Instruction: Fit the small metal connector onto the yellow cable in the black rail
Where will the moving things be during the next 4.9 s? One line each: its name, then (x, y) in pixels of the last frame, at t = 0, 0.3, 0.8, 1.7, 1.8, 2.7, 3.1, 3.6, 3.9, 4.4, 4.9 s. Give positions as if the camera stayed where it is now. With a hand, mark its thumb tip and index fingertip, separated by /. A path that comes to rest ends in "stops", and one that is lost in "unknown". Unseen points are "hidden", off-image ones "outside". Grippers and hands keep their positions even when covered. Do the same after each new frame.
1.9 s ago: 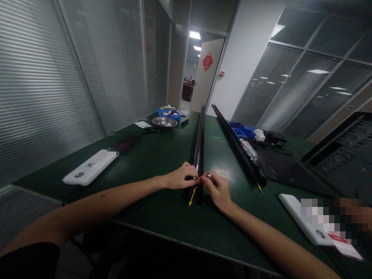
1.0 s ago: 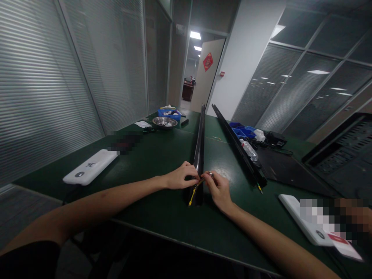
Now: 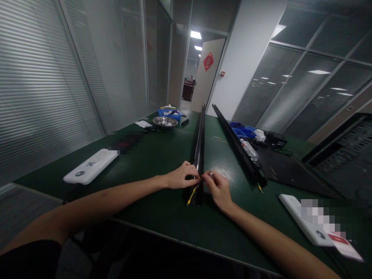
left hand: (201, 183)/(199, 184) (201, 183)/(199, 185) (201, 183)/(200, 185) (201, 182)/(200, 185) (201, 182)/(200, 185) (200, 178)/(199, 185) (200, 182)/(198, 187) (199, 181)/(198, 186) (191, 166)/(195, 164) (182, 141)/(181, 142) (160, 131)/(164, 127)

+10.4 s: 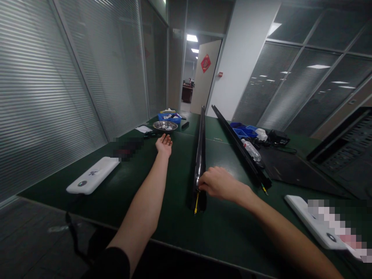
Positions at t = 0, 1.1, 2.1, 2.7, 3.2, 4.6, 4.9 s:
left hand: (163, 137)/(165, 134) (208, 179)/(207, 183) (211, 184)/(207, 187) stops
right hand: (202, 187)/(200, 187) (203, 172)/(204, 172) (210, 177)/(207, 183) stops

